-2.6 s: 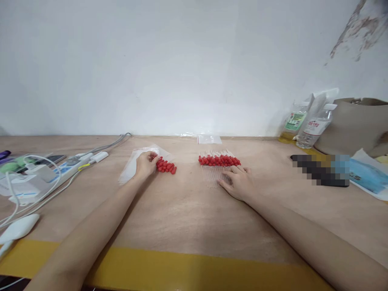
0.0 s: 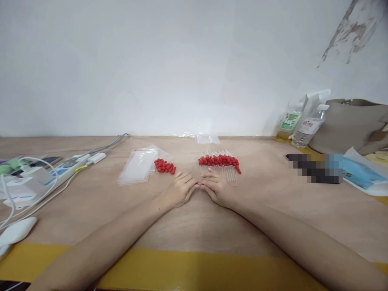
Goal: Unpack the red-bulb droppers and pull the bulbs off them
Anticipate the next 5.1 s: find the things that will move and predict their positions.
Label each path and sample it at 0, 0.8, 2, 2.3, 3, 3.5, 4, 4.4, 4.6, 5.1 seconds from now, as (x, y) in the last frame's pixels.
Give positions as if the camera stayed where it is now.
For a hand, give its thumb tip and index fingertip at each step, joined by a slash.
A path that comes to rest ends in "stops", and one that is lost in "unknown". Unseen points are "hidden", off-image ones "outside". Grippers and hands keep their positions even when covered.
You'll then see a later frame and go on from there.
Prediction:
red rubber bulb: (197, 186) (195, 190) (158, 151) (157, 158) (155, 160) (155, 160) hidden hidden hidden hidden
clear glass dropper tube: (204, 186) (202, 191) (202, 171) (200, 173) hidden hidden hidden hidden hidden hidden
red rubber bulb: hidden hidden hidden hidden (200, 159) (203, 159) (192, 181) (195, 186) (198, 187) (197, 192)
clear glass dropper tube: hidden hidden hidden hidden hidden (205, 152) (206, 183) (206, 187) (204, 187) (205, 192)
left hand: (198, 186)/(197, 187) (196, 189)/(190, 198) (158, 154)/(157, 153) (159, 155)/(157, 158) (204, 163)/(200, 159) (202, 153)/(201, 153) (190, 184)/(190, 178) (199, 189)/(201, 182) (202, 189)/(201, 189) (199, 193)/(193, 199)
right hand: (203, 186)/(199, 187) (204, 192)/(202, 191) (198, 175)/(200, 176) (190, 182)/(199, 178) (211, 187)/(212, 188) (212, 187)/(213, 189) (210, 187)/(206, 169) (207, 189)/(200, 185) (207, 189)/(200, 189) (211, 195)/(203, 193)

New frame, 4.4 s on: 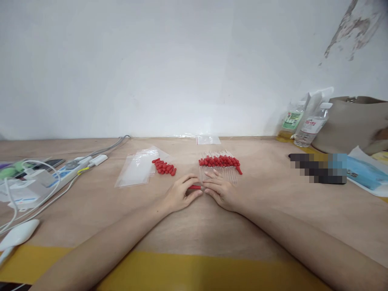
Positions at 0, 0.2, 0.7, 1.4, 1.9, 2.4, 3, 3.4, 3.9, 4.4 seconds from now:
red rubber bulb: (195, 188) (198, 189) (198, 194) (158, 155) (159, 158) hidden hidden hidden hidden hidden
clear glass dropper tube: (206, 188) (205, 189) (205, 194) (209, 171) (199, 170) hidden hidden hidden hidden hidden
red rubber bulb: hidden hidden hidden hidden hidden hidden (202, 163) (194, 163) (196, 186) (200, 188)
clear glass dropper tube: hidden hidden hidden hidden hidden hidden (206, 155) (201, 155) (205, 187) (206, 189)
left hand: (199, 190)/(202, 183) (202, 191)/(202, 191) (199, 194)/(194, 201) (158, 155)/(162, 154) (164, 160)/(162, 161) (177, 154)/(176, 156) (204, 159)/(199, 164) (193, 166)/(190, 168) (193, 190)/(192, 191) (201, 191)/(200, 191)
right hand: (208, 190)/(200, 187) (207, 191)/(200, 191) (211, 196)/(203, 195) (215, 176)/(208, 171) (198, 176)/(199, 176) (191, 180)/(199, 178) (208, 186)/(210, 188) (214, 181)/(212, 170) (207, 189)/(200, 185) (208, 191)/(201, 192)

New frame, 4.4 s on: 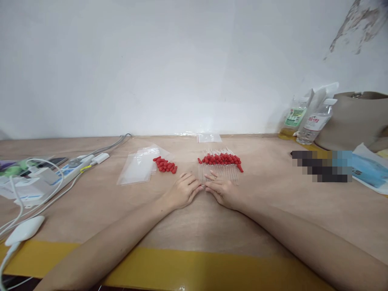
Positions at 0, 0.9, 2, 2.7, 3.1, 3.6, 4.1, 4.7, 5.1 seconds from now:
red rubber bulb: (201, 186) (166, 158) (159, 156) (155, 160) hidden hidden hidden hidden hidden
clear glass dropper tube: (206, 187) (215, 175) (198, 171) hidden hidden hidden hidden hidden hidden
red rubber bulb: (199, 161) (199, 161) (199, 161) (199, 161) (199, 160) (190, 149) (191, 179) (196, 182) (195, 187)
clear glass dropper tube: hidden hidden hidden hidden hidden (196, 149) (201, 179) (203, 184) (202, 187)
left hand: (202, 188)/(201, 188) (167, 157)/(170, 161) (161, 152)/(160, 153) (160, 148)/(157, 151) (198, 160)/(192, 159) (192, 151)/(190, 156) (190, 181)/(194, 179) (197, 185)/(197, 185) (196, 187)/(193, 192)
right hand: (208, 189)/(202, 190) (217, 177)/(212, 174) (187, 179)/(195, 174) (206, 182)/(210, 181) (208, 182)/(211, 182) (211, 180)/(210, 177) (203, 186)/(199, 175) (203, 185)/(199, 186) (204, 189)/(201, 189)

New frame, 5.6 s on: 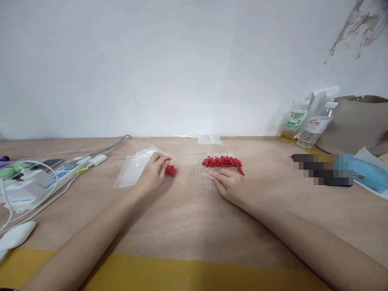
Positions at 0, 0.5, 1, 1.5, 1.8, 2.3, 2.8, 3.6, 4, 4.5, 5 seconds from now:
red rubber bulb: (166, 160) (156, 153) (157, 157) hidden hidden hidden hidden hidden hidden hidden hidden
clear glass dropper tube: (210, 175) (196, 171) (195, 175) hidden hidden hidden hidden hidden hidden hidden hidden
red rubber bulb: hidden hidden hidden (204, 163) (204, 162) (190, 158) (199, 186) (175, 174) (153, 150) (159, 158) (158, 161)
clear glass dropper tube: hidden hidden hidden hidden (207, 155) (201, 153) (211, 187) (226, 179) (208, 170) (195, 172) (193, 174)
left hand: (166, 162)/(171, 161) (159, 152)/(159, 149) (159, 151)/(159, 153) (192, 165)/(190, 165) (210, 167)/(204, 164) (192, 160)/(190, 161) (196, 188)/(197, 185) (181, 177)/(181, 182) (151, 152)/(154, 149) (161, 157)/(159, 158) (158, 157)/(159, 160)
right hand: (216, 178)/(211, 173) (195, 173)/(194, 174) (184, 183)/(193, 181) (203, 197)/(203, 195) (209, 197)/(206, 192) (213, 189)/(208, 184) (210, 189)/(206, 186) (224, 181)/(220, 179) (212, 174)/(208, 171) (197, 175)/(199, 177) (191, 178)/(198, 179)

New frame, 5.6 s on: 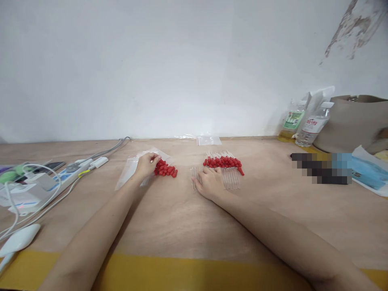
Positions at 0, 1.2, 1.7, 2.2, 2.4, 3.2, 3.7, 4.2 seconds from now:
red rubber bulb: hidden (206, 163) (208, 159) (191, 182) (195, 186) (199, 194) (176, 174) (154, 152)
clear glass dropper tube: hidden hidden (212, 152) (204, 178) (206, 186) (205, 194) (215, 182) (201, 171)
left hand: (161, 157)/(161, 160) (185, 158)/(181, 158) (208, 158)/(205, 157) (186, 186)/(187, 178) (190, 190)/(193, 184) (201, 195)/(199, 199) (175, 178)/(172, 187) (157, 155)/(156, 153)
right hand: (194, 178)/(200, 178) (206, 185)/(209, 185) (220, 187)/(220, 188) (214, 188)/(210, 173) (210, 187)/(205, 183) (210, 195)/(205, 197) (220, 183)/(218, 182) (202, 173)/(202, 175)

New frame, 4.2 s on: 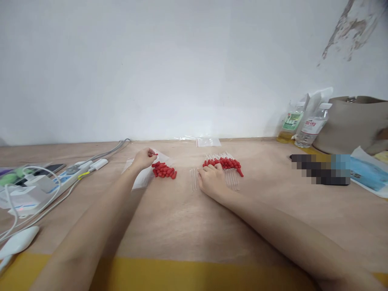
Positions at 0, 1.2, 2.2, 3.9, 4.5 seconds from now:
red rubber bulb: hidden (206, 165) (195, 186) (145, 163) (144, 166)
clear glass dropper tube: hidden (209, 157) (207, 187) (215, 180) (202, 174)
left hand: (157, 156)/(155, 155) (205, 166)/(201, 166) (191, 191)/(191, 189) (146, 166)/(147, 164) (148, 164)/(144, 165)
right hand: (201, 175)/(201, 176) (212, 192)/(213, 192) (209, 193)/(204, 182) (219, 183)/(212, 179) (202, 179)/(202, 181)

